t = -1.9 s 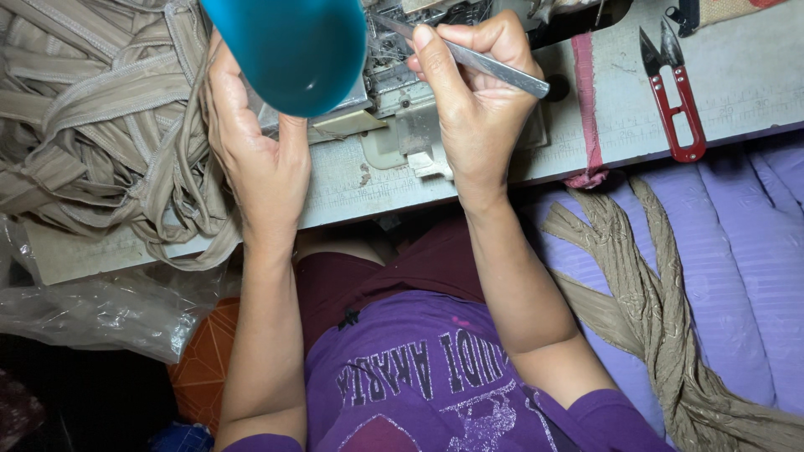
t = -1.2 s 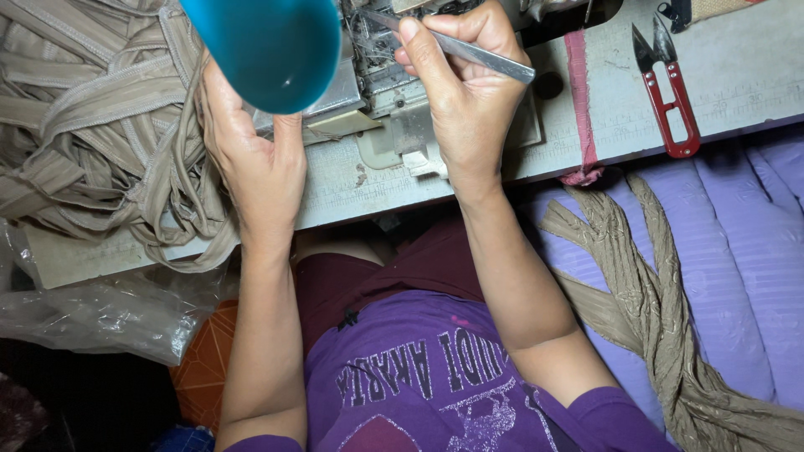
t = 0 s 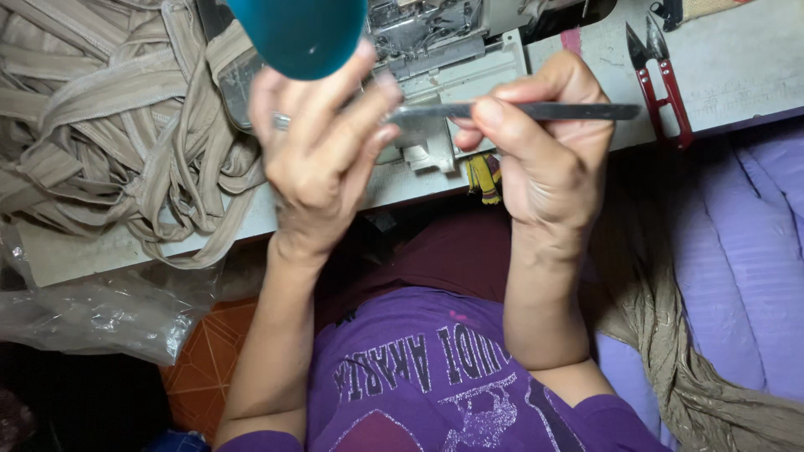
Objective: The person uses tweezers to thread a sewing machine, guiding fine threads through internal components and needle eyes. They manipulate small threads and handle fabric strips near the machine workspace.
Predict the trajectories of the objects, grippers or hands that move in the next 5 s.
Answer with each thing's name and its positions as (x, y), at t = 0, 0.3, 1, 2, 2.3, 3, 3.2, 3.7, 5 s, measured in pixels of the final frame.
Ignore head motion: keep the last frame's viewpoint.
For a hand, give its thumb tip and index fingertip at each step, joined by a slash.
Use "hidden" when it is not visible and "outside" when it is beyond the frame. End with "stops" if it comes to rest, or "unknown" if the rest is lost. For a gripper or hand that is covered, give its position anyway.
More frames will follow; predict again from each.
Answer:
metal tweezers: (509, 112) (511, 53) (444, 48) (454, 43) (452, 45) (436, 53) (435, 63) (384, 61) (431, 77)
thin white thread: hidden (391, 132) (375, 139) (366, 139) (365, 139) (356, 138) (353, 139) (346, 137) (348, 125)
left hand: (394, 120)/(391, 84) (430, 197)/(439, 193) (405, 202)/(414, 203) (395, 203)/(403, 199) (394, 205)/(401, 198) (378, 202)/(388, 194) (374, 201)/(383, 196) (364, 201)/(371, 194) (303, 173)/(318, 172)
right hand: (484, 108)/(507, 104) (491, 51)/(498, 30) (420, 36)/(412, 24) (431, 30)/(434, 26) (429, 31)/(429, 26) (403, 26)/(406, 39) (411, 41)/(410, 37) (369, 37)/(364, 25) (415, 53)/(409, 64)

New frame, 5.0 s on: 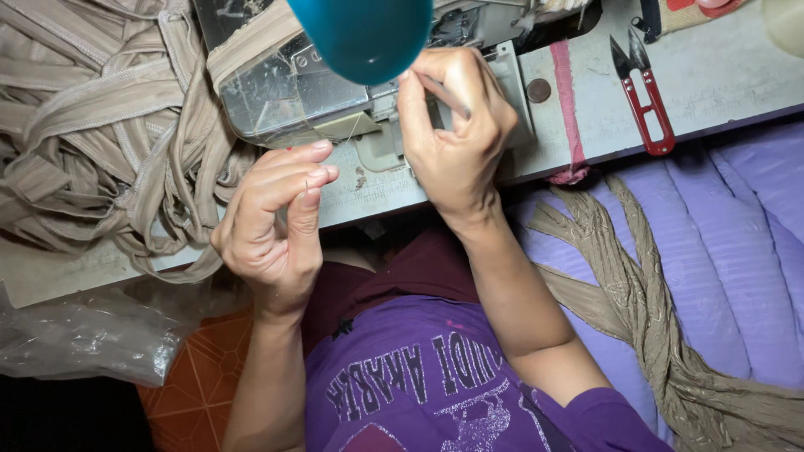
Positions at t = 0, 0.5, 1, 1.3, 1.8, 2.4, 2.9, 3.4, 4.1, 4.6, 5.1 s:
metal tweezers: (430, 85) (417, 92) (420, 86) (421, 81) (414, 88) (387, 72) (397, 56) (387, 34) (371, 38) (427, 96) (404, 71)
thin white thread: (350, 133) (344, 132) (350, 129) (349, 129) (342, 135) (330, 145) (318, 161) (321, 157) (327, 150) (320, 147) (330, 148)
left hand: (308, 181)/(322, 180) (304, 185)/(320, 184) (308, 184)/(322, 183) (306, 185)/(321, 184) (301, 189)/(317, 188) (293, 198)/(308, 197) (306, 204)/(317, 196) (309, 203)/(319, 197) (312, 205)/(323, 200) (294, 194)/(305, 193) (305, 194)/(316, 196)
right hand: (414, 63)/(409, 73) (401, 66)/(403, 78) (398, 68)/(401, 65) (405, 66)/(408, 67) (398, 66)/(399, 71) (380, 63)/(383, 61) (385, 51)/(398, 45) (378, 30)/(385, 21) (368, 41)/(367, 33) (417, 94)/(426, 90) (386, 71)/(402, 64)

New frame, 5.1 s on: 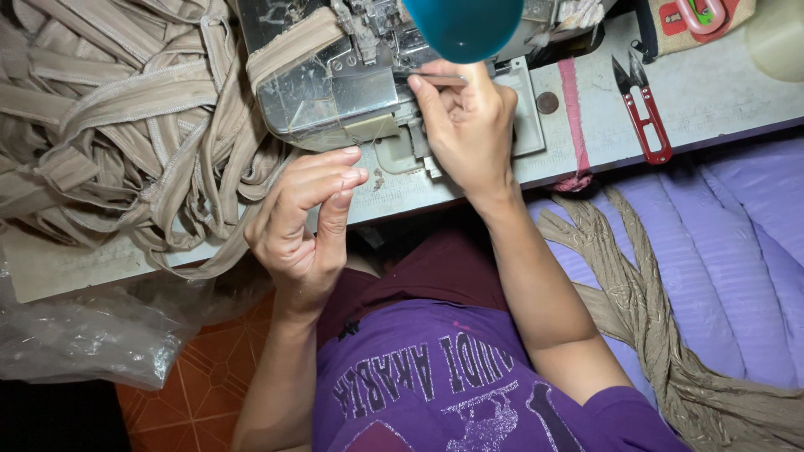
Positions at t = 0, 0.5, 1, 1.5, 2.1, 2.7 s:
metal tweezers: (431, 78) (442, 78) (456, 89) (467, 88) (461, 115) (498, 133)
thin white thread: (371, 141) (372, 139) (366, 146) (357, 148) (362, 151) (407, 164)
left hand: (345, 182)/(354, 185) (350, 185)/(358, 185) (343, 191)/(355, 188) (333, 190)/(345, 189) (338, 192)/(352, 188) (397, 195)/(397, 175)
right hand: (415, 78)/(429, 72) (427, 75)/(435, 76) (457, 78)/(461, 92) (459, 77)/(470, 85) (462, 105)/(464, 111) (494, 123)/(508, 115)

